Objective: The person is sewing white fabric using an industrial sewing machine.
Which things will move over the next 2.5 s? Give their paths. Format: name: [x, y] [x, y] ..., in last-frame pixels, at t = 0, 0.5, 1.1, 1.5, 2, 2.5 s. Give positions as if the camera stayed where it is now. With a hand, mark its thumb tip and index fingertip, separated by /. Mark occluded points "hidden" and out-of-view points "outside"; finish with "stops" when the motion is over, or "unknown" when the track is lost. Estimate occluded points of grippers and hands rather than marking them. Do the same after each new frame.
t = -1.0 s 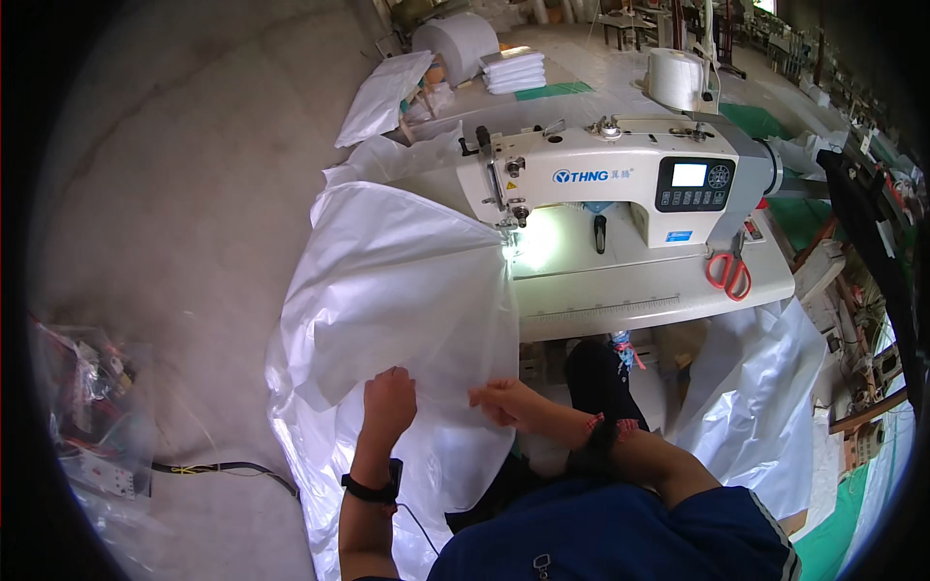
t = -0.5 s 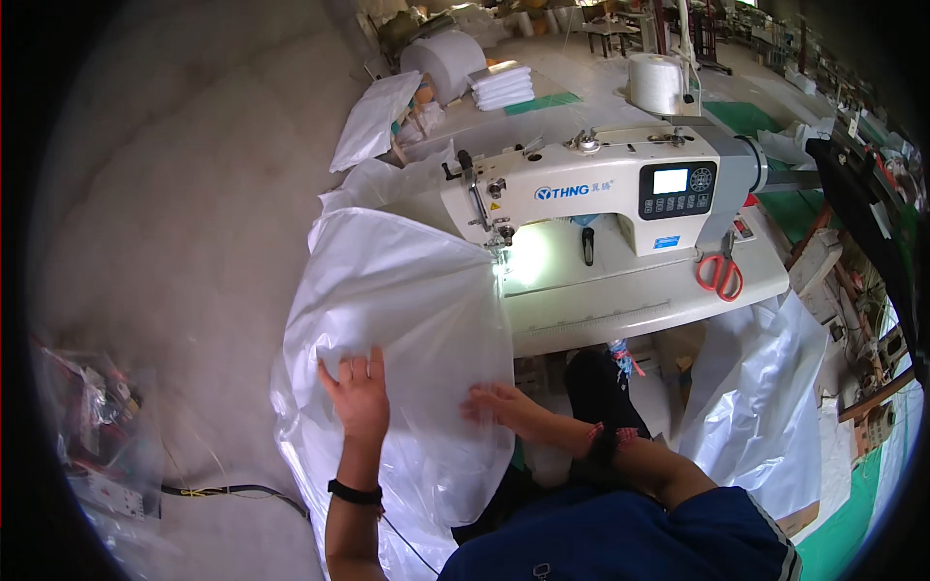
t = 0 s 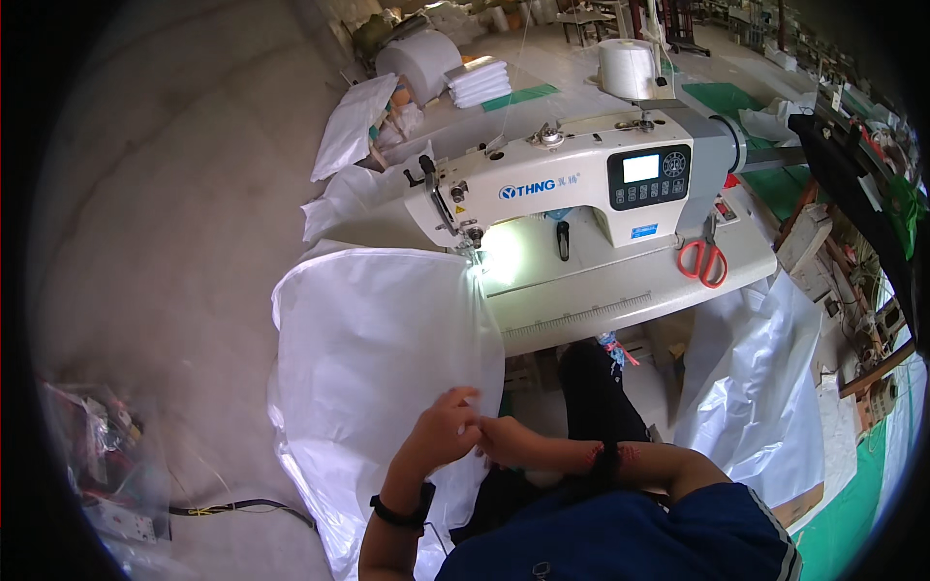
left hand: [476, 419]/[471, 412] [485, 387]/[482, 376] [485, 348]/[492, 344] [468, 294]/[478, 278] [473, 292]/[481, 281] [472, 301]/[477, 292]
right hand: [478, 435]/[477, 438] [489, 291]/[498, 287] [483, 285]/[494, 280] [486, 284]/[497, 281] [484, 281]/[493, 280] [488, 299]/[491, 295]

